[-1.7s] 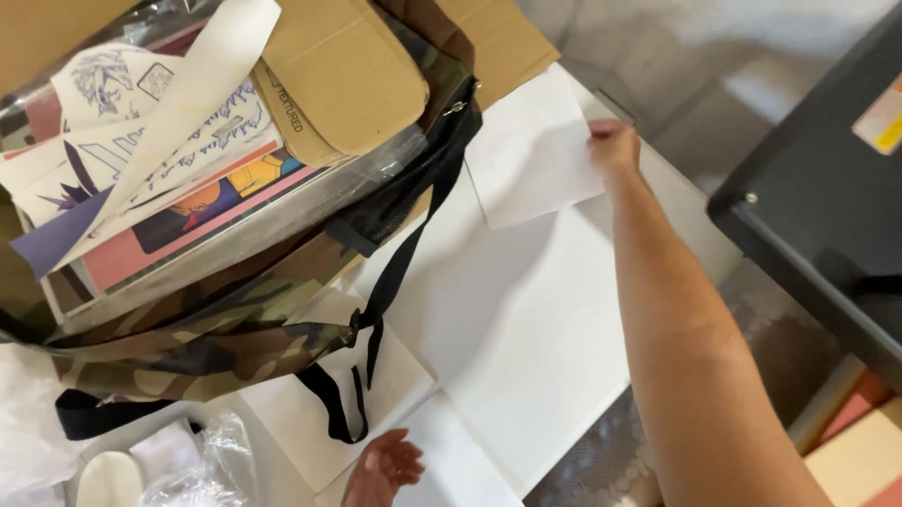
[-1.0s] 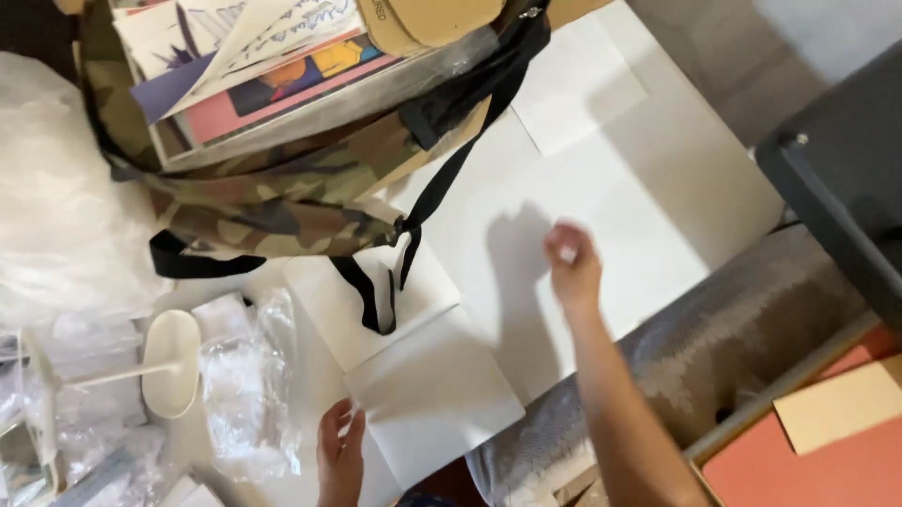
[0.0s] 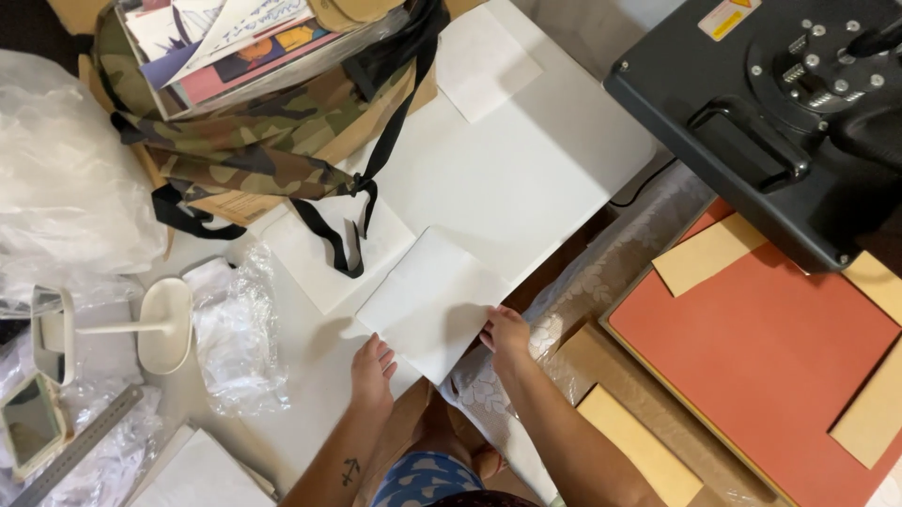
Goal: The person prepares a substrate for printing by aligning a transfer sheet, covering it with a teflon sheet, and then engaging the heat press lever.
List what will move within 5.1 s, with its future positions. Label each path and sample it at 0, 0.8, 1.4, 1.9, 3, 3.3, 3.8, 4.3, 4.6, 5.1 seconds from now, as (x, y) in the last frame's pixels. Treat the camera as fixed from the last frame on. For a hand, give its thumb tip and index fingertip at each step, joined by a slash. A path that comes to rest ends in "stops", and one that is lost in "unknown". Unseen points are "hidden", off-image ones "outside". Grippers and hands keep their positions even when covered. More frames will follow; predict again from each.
white paper sheet: (434, 303) (537, 155) (530, 146) stops
white paper sheet: (335, 246) (335, 246) (342, 258) (358, 272) outside hidden hidden hidden hidden hidden
left hand: (375, 334)/(374, 343) (315, 324)/(307, 321) (303, 282)/(301, 297) (323, 311)/(320, 316) outside (383, 397)/(378, 372) outside outside outside (736, 453)/(735, 426)
right hand: (489, 308)/(494, 310) (583, 188)/(599, 181) (400, 231)/(410, 222) (415, 254)/(420, 252) (257, 485)/(262, 462) (444, 429)/(443, 411) outside outside outside outside

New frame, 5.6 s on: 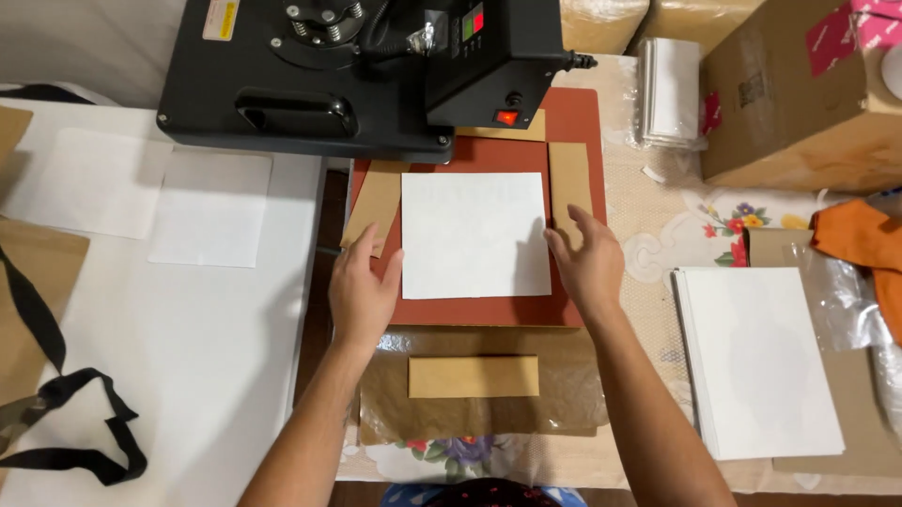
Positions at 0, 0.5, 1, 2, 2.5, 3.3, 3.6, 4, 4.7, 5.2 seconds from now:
white transfer sheet with substrate: (475, 235) (474, 238) (478, 226) (477, 200) stops
left hand: (404, 256)/(381, 229) (424, 308)/(404, 287) (427, 286)/(412, 267) (403, 251)/(380, 230) (394, 256)/(380, 237) (394, 259)/(385, 237) (395, 259)/(385, 236) (398, 257)/(388, 236) (408, 377)/(398, 362) (417, 384)/(401, 367)
right hand: (547, 236)/(568, 213) (509, 308)/(529, 271) (522, 286)/(543, 255) (535, 261)/(567, 227) (552, 265)/(588, 234) (551, 261)/(588, 228) (551, 259)/(589, 226) (550, 260)/(588, 227) (540, 384)/(553, 359) (536, 383)/(539, 370)

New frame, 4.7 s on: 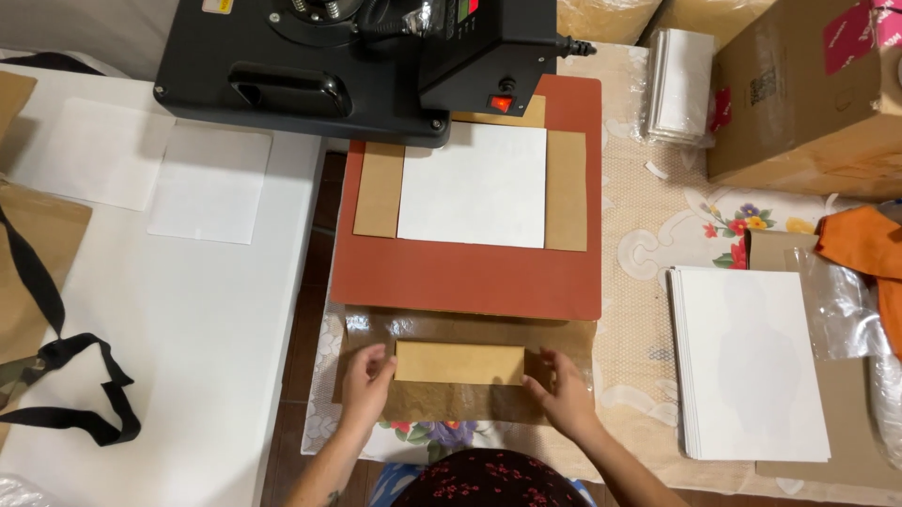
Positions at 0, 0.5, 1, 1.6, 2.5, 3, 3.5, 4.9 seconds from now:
tan cardboard strip: (459, 362) (457, 367) (466, 276) (467, 267) (470, 266) (470, 266) hidden hidden
brown teflon sheet: (465, 386) (465, 386) (465, 386) (465, 386) (465, 377) (461, 372) (456, 334) (466, 300)
left hand: (394, 360)/(386, 344) (402, 367)/(388, 349) (425, 290)/(387, 265) (431, 293)/(394, 260) (368, 436)/(376, 394) (343, 396)/(352, 389) (326, 274)/(321, 275) (355, 384)/(340, 380)
right hand: (525, 375)/(541, 352) (520, 374)/(526, 361) (525, 294)/(550, 271) (528, 288)/(555, 265) (565, 430)/(560, 389) (612, 404)/(605, 392) (632, 282)/(637, 273) (599, 186)/(601, 186)

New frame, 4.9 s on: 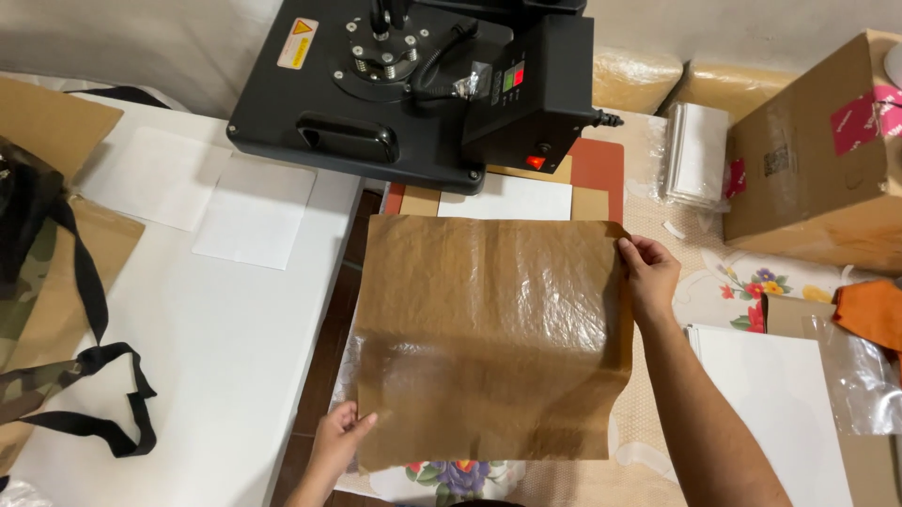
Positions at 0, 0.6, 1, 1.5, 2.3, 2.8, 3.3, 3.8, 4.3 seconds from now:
brown teflon sheet: (490, 338) (485, 334) (489, 305) (494, 250) (497, 249) (465, 377) stops
black swing-away heat press top with lever: (378, 85) (378, 85) (378, 85) (378, 85) (378, 85) (379, 84) (378, 109) (439, 197) (501, 225)
left hand: (373, 414)/(357, 409) (344, 407)/(348, 387) (352, 376)/(351, 357) (358, 293)/(352, 282) (349, 295)/(339, 284) (367, 134)/(352, 119) (411, 178)/(380, 164) (600, 280)/(547, 237) (724, 266)/(660, 248)
right hand: (623, 239)/(625, 239) (630, 209)/(631, 210) (626, 178)/(626, 180) (629, 134)/(633, 136) (666, 126)/(675, 122) (682, 271)/(701, 264) (695, 357)/(715, 347) (667, 349)/(664, 337) (765, 378)/(719, 358)

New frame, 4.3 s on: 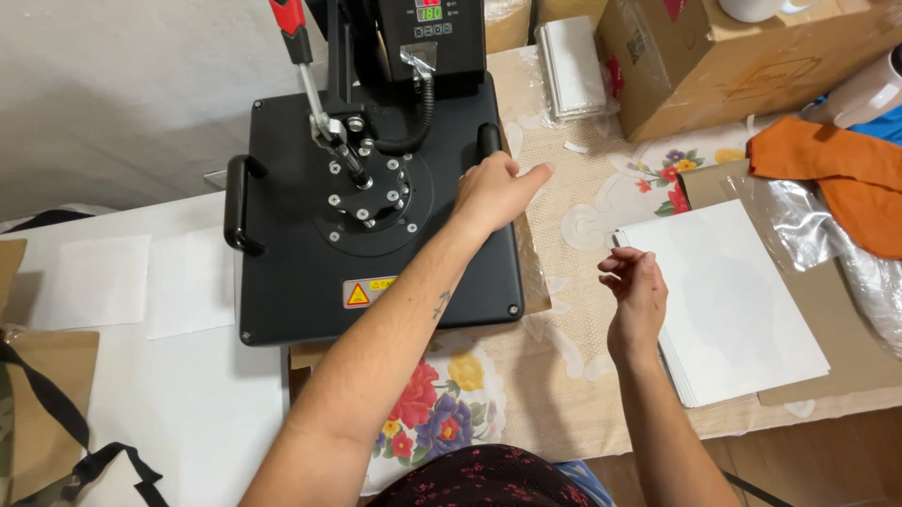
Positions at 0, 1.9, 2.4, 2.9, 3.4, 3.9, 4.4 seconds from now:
black swing-away heat press top with lever: (374, 208) (416, 189) (425, 188) (417, 194) (416, 198) stops
left hand: (557, 170)/(518, 173) (257, 190)/(251, 156) (262, 189)/(254, 157) (262, 191)/(261, 158) (264, 199)/(264, 166) (274, 201)/(257, 175) (281, 194)/(265, 169)
right hand: (653, 254)/(615, 252) (371, 131)/(376, 83) unknown

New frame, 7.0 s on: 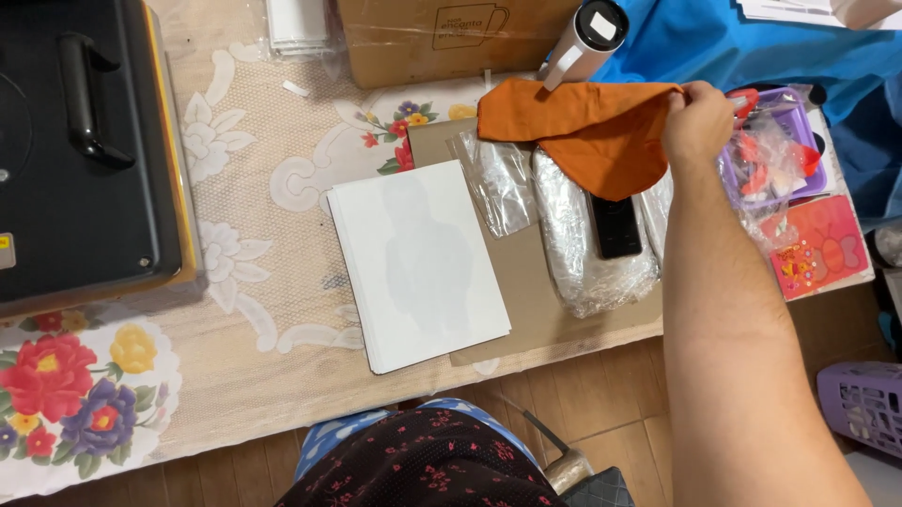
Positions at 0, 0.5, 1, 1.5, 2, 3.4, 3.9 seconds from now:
black swing-away heat press top with lever: (70, 148) (70, 148) (70, 148) (70, 148) (60, 145) (31, 145) (49, 145)
orange cloth: (592, 130) (591, 124) (549, 176) (479, 198) stops
right hand: (681, 93)/(674, 93) (679, 74)/(669, 66) (611, 207)/(629, 202) outside outside outside outside

